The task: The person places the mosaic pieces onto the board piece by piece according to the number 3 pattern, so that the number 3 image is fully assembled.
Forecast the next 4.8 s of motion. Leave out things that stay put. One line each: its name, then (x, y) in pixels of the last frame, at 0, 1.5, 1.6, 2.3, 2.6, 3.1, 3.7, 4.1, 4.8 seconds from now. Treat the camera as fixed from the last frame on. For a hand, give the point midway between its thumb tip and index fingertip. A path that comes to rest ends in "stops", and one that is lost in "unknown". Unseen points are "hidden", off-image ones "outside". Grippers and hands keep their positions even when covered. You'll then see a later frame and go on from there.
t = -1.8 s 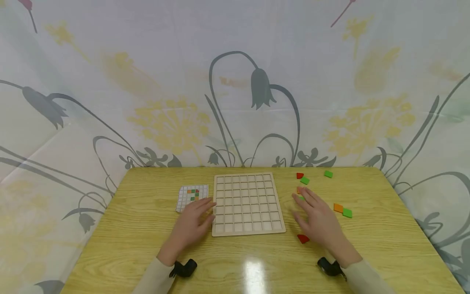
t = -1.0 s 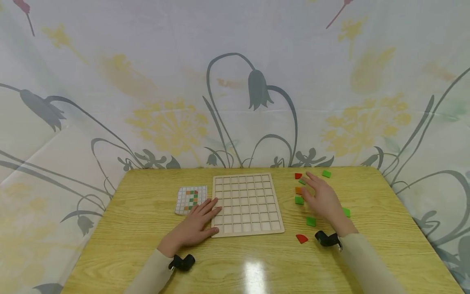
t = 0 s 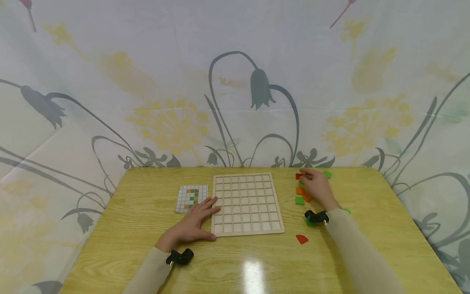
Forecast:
red quarter-circle mosaic piece: (298, 176) (299, 176) (299, 176) (301, 177) (303, 175) (297, 174) (276, 181) (262, 183) (255, 182)
right hand: (301, 173) (298, 175) (299, 175) (300, 176) (303, 174) (296, 173) (275, 180) (264, 181) (257, 179)

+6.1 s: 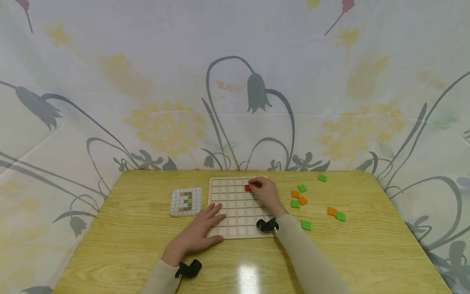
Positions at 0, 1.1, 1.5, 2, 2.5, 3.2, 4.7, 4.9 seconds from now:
right hand: (251, 184) (249, 188) (250, 187) (250, 186) (269, 182) (298, 204) (302, 222) (302, 223)

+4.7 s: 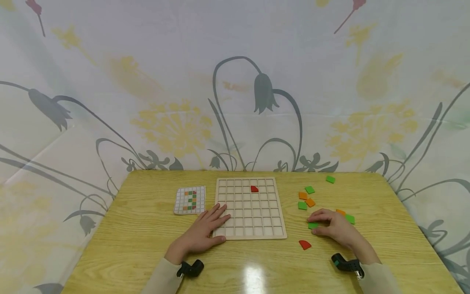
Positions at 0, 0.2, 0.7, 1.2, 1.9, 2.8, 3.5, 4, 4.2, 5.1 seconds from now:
green square mosaic piece: (313, 225) (313, 226) (313, 224) (314, 223) (309, 220) (291, 212) (272, 203) (264, 198) (261, 197) (249, 191)
right hand: (310, 224) (309, 225) (309, 224) (309, 220) (306, 219) (288, 212) (269, 204) (262, 199) (259, 198) (247, 190)

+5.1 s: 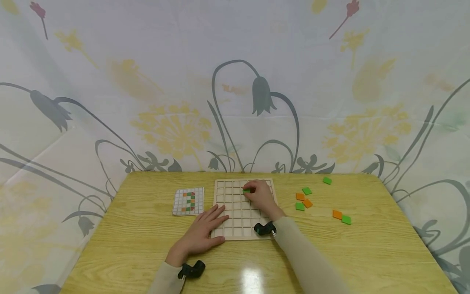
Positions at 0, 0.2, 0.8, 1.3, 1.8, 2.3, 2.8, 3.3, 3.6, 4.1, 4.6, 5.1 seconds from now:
right hand: (245, 191) (246, 190) (248, 191) (248, 190) (248, 190) (248, 190) (247, 189) (250, 186) (255, 185) (273, 184) (293, 192) (304, 199)

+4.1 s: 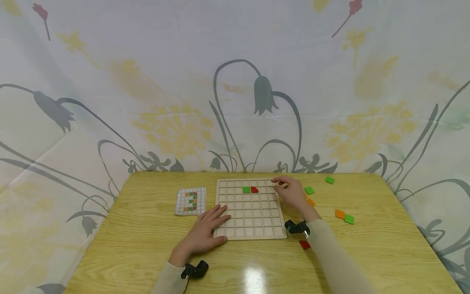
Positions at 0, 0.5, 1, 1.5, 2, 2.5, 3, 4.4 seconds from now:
orange square mosaic piece: (311, 203) (311, 203) (311, 203) (310, 203) (310, 203) (310, 204) (310, 202) (292, 198)
right hand: (275, 184) (295, 192) (306, 199) (307, 201) (307, 202) (308, 202) (309, 201) (291, 198)

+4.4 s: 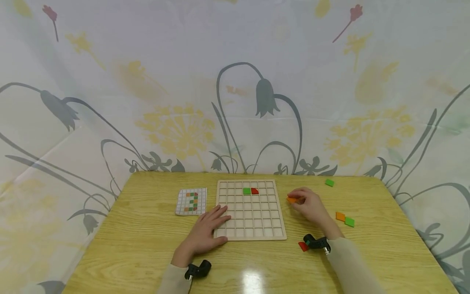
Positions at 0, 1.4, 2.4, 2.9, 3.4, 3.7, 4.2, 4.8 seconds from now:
orange square mosaic piece: (292, 200) (255, 194) (240, 191) stops
right hand: (291, 199) (253, 195) (239, 191) stops

